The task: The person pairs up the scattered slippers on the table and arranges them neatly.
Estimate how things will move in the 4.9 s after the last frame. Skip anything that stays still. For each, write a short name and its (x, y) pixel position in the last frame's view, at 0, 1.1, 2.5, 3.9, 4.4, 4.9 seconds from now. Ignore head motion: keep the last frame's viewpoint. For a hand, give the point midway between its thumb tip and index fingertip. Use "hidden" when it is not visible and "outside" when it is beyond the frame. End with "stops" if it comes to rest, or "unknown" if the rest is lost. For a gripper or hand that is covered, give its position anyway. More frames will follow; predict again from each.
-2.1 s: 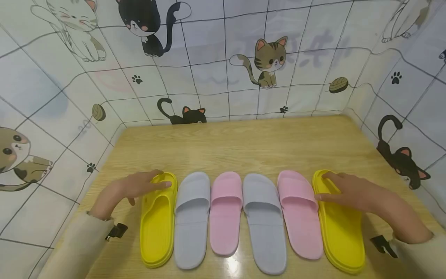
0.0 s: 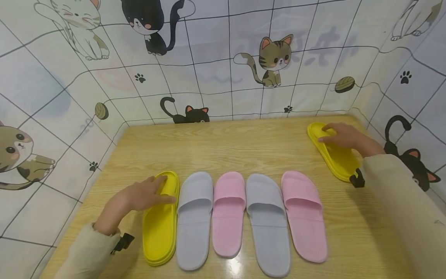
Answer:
yellow slipper: (334, 150) (334, 143) (334, 139) stops
yellow slipper: (160, 217) (161, 217) (165, 186) (167, 171) (172, 161) (176, 152)
left hand: (173, 188) (173, 196) (174, 170) (179, 165) (182, 156) (188, 147)

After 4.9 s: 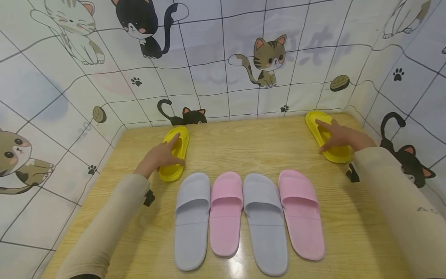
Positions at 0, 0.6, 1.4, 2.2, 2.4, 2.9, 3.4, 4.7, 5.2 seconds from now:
yellow slipper: (174, 153) (178, 148) (191, 146) (204, 145) (208, 145) (216, 144) (224, 143) (246, 142) (253, 141)
left hand: (185, 148) (189, 143) (203, 141) (217, 141) (220, 141) (228, 140) (237, 139) (261, 137) (266, 138)

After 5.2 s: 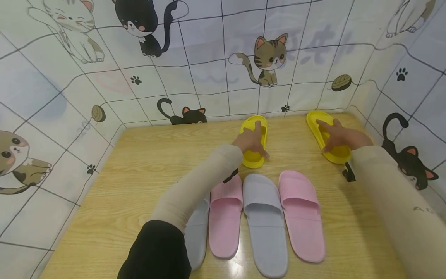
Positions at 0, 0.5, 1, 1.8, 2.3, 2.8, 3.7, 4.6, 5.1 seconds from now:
yellow slipper: (254, 141) (254, 141) (266, 140) (287, 140) (292, 138) (295, 138) (303, 138) stops
left hand: (267, 138) (261, 144) (273, 145) (293, 145) (296, 148) (296, 157) (308, 159) (285, 135) (242, 125)

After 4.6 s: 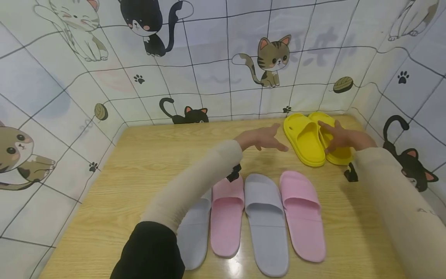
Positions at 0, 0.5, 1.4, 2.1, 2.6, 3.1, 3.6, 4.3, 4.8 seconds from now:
pink slipper: (227, 213) (227, 213) (227, 213) (227, 213) (228, 214) (228, 213) (227, 209) (226, 199) (225, 190)
pink slipper: (302, 214) (302, 214) (302, 214) (302, 214) (303, 215) (305, 211) (300, 197) (290, 176) (284, 166)
left hand: (287, 136) (245, 125) (225, 169) (241, 206) (244, 218) (240, 227) (242, 220) (239, 208) (238, 199)
right hand: (326, 136) (326, 136) (312, 141) (288, 198) (289, 203) (291, 199) (285, 179) (277, 160) (274, 152)

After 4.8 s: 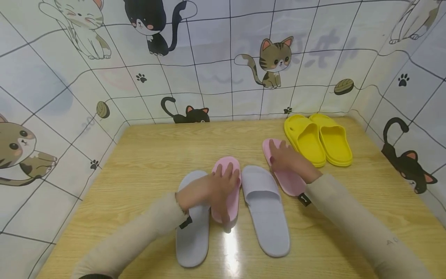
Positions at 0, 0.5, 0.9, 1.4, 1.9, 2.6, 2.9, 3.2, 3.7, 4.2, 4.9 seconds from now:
pink slipper: (226, 189) (226, 178) (225, 173) (226, 169) (228, 160) (233, 151) (237, 146) (239, 144) (244, 141) (247, 140) (247, 139)
pink slipper: (284, 167) (279, 156) (278, 155) (279, 155) (277, 149) (275, 141) stops
left hand: (239, 198) (237, 184) (237, 180) (237, 175) (239, 167) (243, 155) (245, 153) (249, 149) (254, 144) (258, 143) (244, 140)
right hand: (275, 153) (270, 144) (271, 156) (277, 166) (272, 158) (271, 149) stops

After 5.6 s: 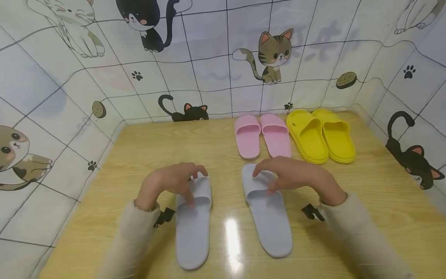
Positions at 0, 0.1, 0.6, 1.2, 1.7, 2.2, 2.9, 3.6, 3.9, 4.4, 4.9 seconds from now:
gray slipper: (193, 219) (193, 219) (192, 217) (191, 211) (190, 208) (190, 199) (192, 187) (193, 187) (192, 186) (193, 186) (191, 179)
gray slipper: (267, 208) (267, 208) (266, 208) (255, 203) (248, 199) (237, 192) (232, 187) (230, 188) (229, 186) (227, 179) (226, 172)
left hand: (203, 191) (202, 191) (201, 190) (200, 185) (198, 183) (197, 176) (195, 167) (206, 189) (208, 191) (209, 192) (205, 184)
right hand: (264, 186) (265, 187) (263, 187) (251, 182) (242, 179) (233, 173) (230, 178) (225, 207) (225, 202) (223, 190) (222, 182)

